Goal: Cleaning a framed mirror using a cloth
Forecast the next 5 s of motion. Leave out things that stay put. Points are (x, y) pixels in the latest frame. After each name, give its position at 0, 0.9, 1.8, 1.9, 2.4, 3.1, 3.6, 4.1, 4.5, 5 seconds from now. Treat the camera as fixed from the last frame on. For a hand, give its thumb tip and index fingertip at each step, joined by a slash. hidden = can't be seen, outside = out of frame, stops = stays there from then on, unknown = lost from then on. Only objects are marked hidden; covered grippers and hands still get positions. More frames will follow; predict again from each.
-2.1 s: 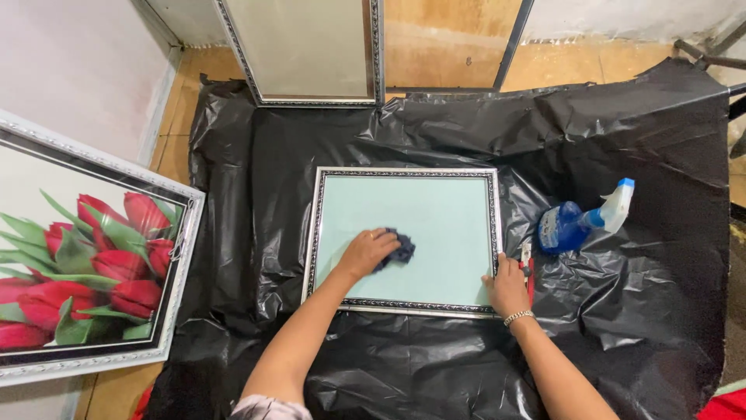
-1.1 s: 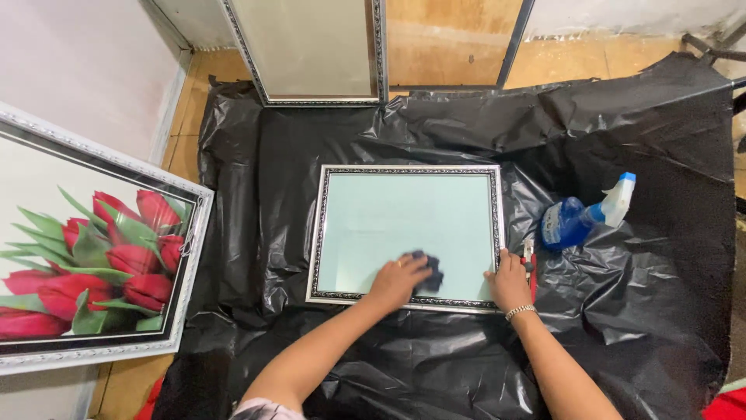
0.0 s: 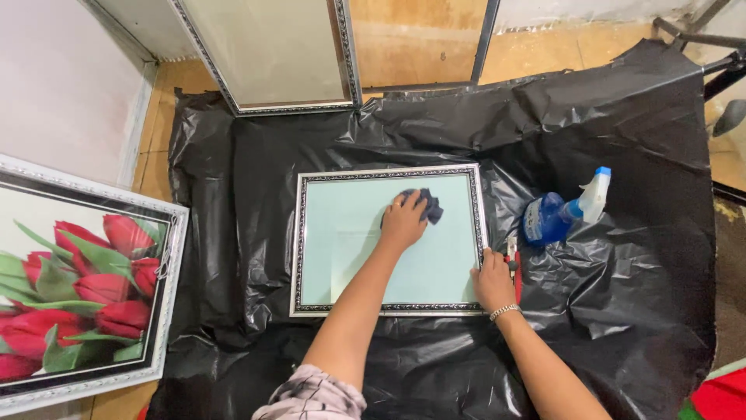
dark blue cleaning cloth: (423, 207) (431, 208) (443, 283) (445, 281) (446, 192) (452, 248) (424, 295) (318, 290) (389, 284) (453, 282)
left hand: (426, 221)/(425, 201) (434, 217)/(444, 213) (458, 299)/(465, 296) (458, 293)/(464, 292) (456, 195)/(460, 191) (461, 262)/(469, 253) (434, 302)/(436, 301) (308, 296)/(318, 298) (386, 291)/(396, 289) (444, 294)/(461, 284)
right hand: (474, 271)/(488, 248) (475, 271)/(484, 250) (477, 265)/(485, 250) (477, 266)/(488, 242) (475, 264)/(483, 243) (482, 261)/(484, 246) (488, 263)/(485, 248) stops

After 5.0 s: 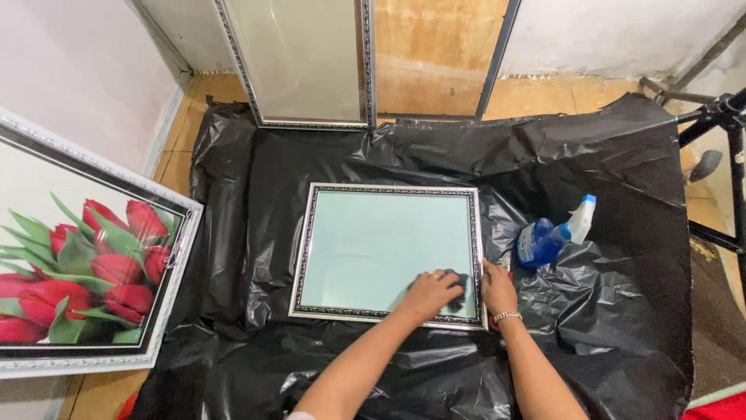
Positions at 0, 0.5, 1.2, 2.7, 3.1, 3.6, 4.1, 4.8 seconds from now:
dark blue cleaning cloth: (451, 289) (321, 263) (444, 247) (419, 219) (448, 220) (327, 207) (335, 196) (469, 206)
left hand: (442, 301)/(459, 291) (321, 272)/(320, 262) (454, 263)/(449, 247) (427, 230)/(428, 223) (455, 230)/(456, 229) (329, 215)/(334, 208) (346, 206)/(335, 193) (470, 221)/(478, 201)

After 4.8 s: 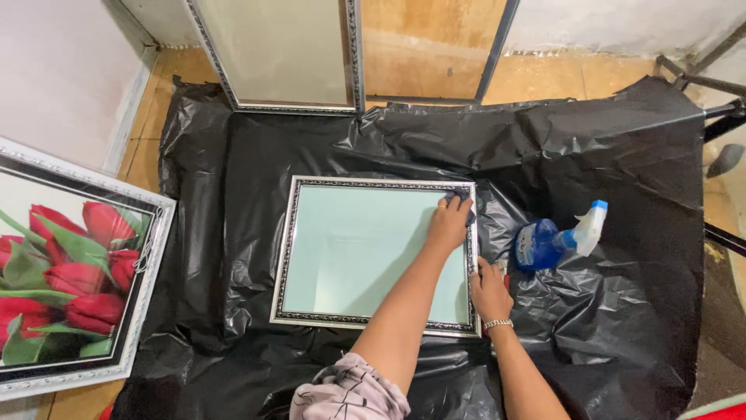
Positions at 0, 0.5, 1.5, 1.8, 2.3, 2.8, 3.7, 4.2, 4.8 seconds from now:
dark blue cleaning cloth: (460, 207) (458, 258) (339, 306) (300, 302) (308, 249) (317, 211) (342, 255) (348, 207) (370, 302)
left hand: (461, 222)/(470, 201) (454, 279)/(462, 259) (327, 311)/(337, 317) (288, 307)/(294, 313) (305, 249)/(307, 246) (312, 208)/(311, 200) (341, 258)/(346, 253) (343, 214)/(349, 202) (371, 306)/(378, 304)

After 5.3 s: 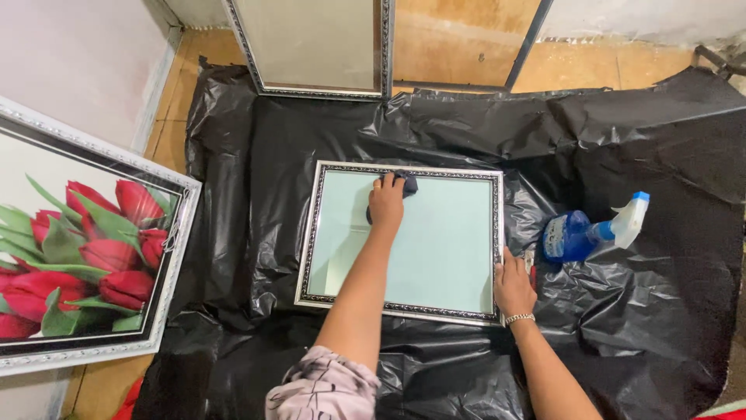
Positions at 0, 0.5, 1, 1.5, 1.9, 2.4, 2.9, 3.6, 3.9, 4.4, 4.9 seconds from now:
dark blue cleaning cloth: (399, 188) (424, 264) (435, 242) (437, 198) (452, 295) (469, 227) (471, 205) (432, 294) (342, 278) (400, 274) (453, 268)
left hand: (401, 187)/(402, 182) (422, 273)/(433, 268) (428, 246)/(439, 245) (437, 206)/(445, 196) (454, 304)/(463, 305) (464, 231)/(472, 229) (473, 216)/(485, 202) (438, 304)/(442, 304) (340, 287)/(350, 288) (400, 280)/(411, 277) (447, 280)/(457, 269)

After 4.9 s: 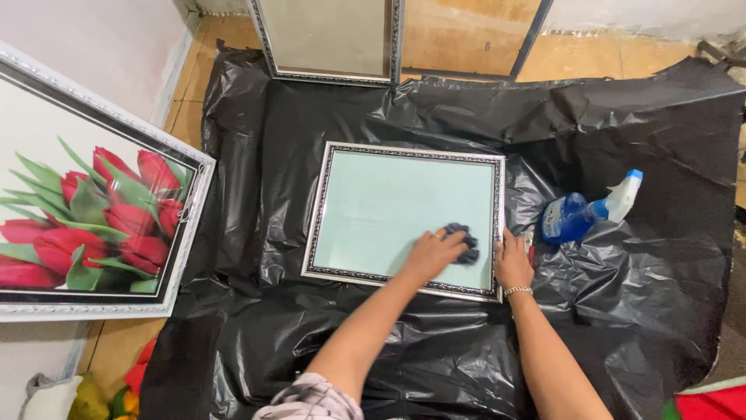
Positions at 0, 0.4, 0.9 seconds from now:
dark blue cleaning cloth: (459, 244) (340, 210) (474, 209)
left hand: (453, 256)/(464, 245) (342, 218)/(341, 204) (486, 232)/(484, 204)

